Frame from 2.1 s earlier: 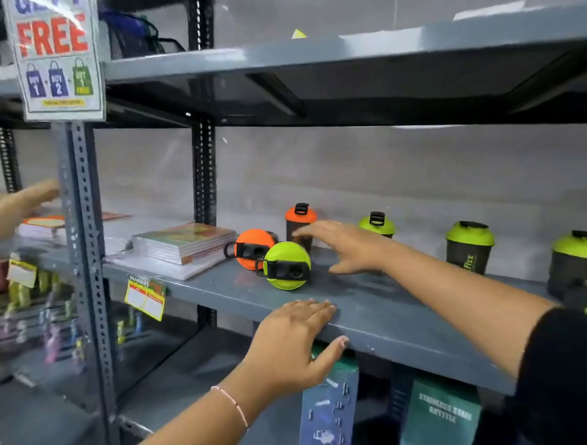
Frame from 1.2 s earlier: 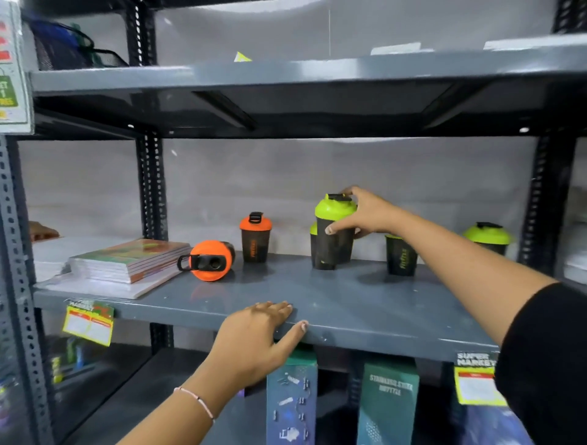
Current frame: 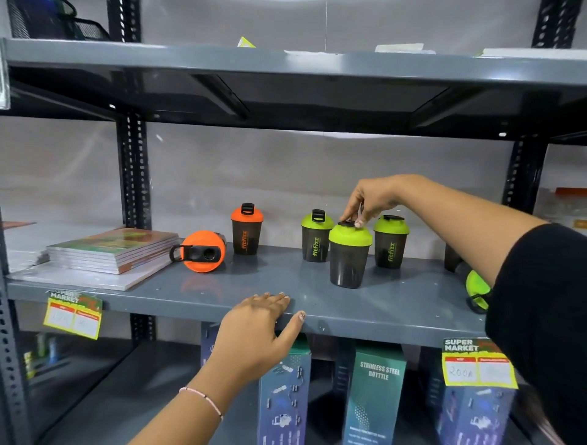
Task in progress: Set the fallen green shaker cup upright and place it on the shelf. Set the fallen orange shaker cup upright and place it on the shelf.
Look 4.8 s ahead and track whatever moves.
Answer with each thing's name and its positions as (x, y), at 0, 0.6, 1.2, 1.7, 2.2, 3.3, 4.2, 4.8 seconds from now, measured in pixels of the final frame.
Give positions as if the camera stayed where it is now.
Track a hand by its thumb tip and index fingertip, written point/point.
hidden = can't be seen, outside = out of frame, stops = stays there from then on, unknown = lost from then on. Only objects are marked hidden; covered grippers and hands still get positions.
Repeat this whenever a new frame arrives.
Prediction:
orange-lidded black shaker cup: (204, 251) (204, 251) (204, 251) (198, 251) (249, 228) (253, 246) stops
green-lidded black shaker cup: (477, 287) hidden hidden hidden hidden hidden hidden (502, 285)
left hand: (301, 315)/(290, 296) (301, 317)/(289, 301) (262, 308)/(261, 286) (260, 306)/(259, 285) (262, 304)/(261, 280) (260, 307)/(258, 287) (257, 310)/(255, 296) (362, 312)/(342, 307)
right hand: (358, 228)/(343, 222) (337, 226)/(358, 217) (289, 217)/(282, 187) (216, 258)/(175, 248) (238, 218)/(245, 198) (239, 219)/(246, 212) (253, 201)/(262, 201) (444, 266)/(513, 260)

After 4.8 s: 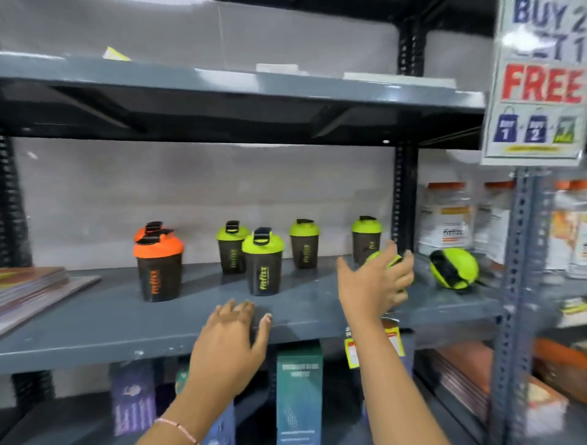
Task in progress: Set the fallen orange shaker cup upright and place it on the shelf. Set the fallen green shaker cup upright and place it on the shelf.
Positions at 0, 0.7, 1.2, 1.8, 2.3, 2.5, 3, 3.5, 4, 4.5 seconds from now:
green-lidded black shaker cup: (385, 271) (366, 209) (350, 256) (348, 256) (346, 256) stops
green-lidded black shaker cup: (456, 268) (456, 268) (456, 268) (456, 268) (456, 268) (456, 268) (456, 268) (456, 268) (456, 268) (496, 267)
left hand: (266, 318)/(252, 316) (296, 316)/(278, 311) (298, 315)/(279, 306) (301, 316)/(279, 307) (301, 316)/(278, 308) (303, 315)/(279, 307) (301, 317)/(278, 307) (299, 316)/(278, 306) (342, 312)/(314, 293) (415, 306)/(386, 293)
right hand: (340, 261)/(390, 248) (361, 203)/(378, 177) (343, 253)/(342, 226) (359, 248)/(352, 229) (334, 247)/(340, 228) (323, 244)/(344, 227) (327, 238)/(340, 227) (322, 242)/(338, 229) (358, 210)/(377, 213) (442, 273)/(444, 254)

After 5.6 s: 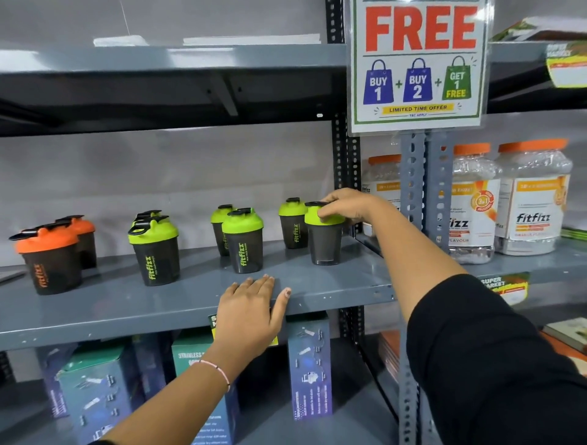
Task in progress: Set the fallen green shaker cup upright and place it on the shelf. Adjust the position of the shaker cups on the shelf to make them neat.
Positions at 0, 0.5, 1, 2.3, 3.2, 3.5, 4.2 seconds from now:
green-lidded black shaker cup: (156, 251) (156, 251) (156, 251) (156, 251) (156, 251) (150, 252) (118, 257)
green-lidded black shaker cup: (243, 241) (243, 241) (244, 241) (222, 243) stops
green-lidded black shaker cup: (325, 233) (324, 233) (324, 232) (300, 233) stops
left hand: (284, 293)/(270, 288) (286, 292)/(270, 285) (244, 252)/(221, 244) (241, 264)/(212, 253) (47, 280)/outside (45, 277)/(16, 264) (33, 272)/(4, 259)
right hand: (317, 219)/(317, 213) (300, 217)/(329, 206) (296, 212)/(349, 208) (283, 265)/(317, 242) (121, 272)/(181, 241) (114, 275)/(159, 255) (80, 283)/(124, 258)

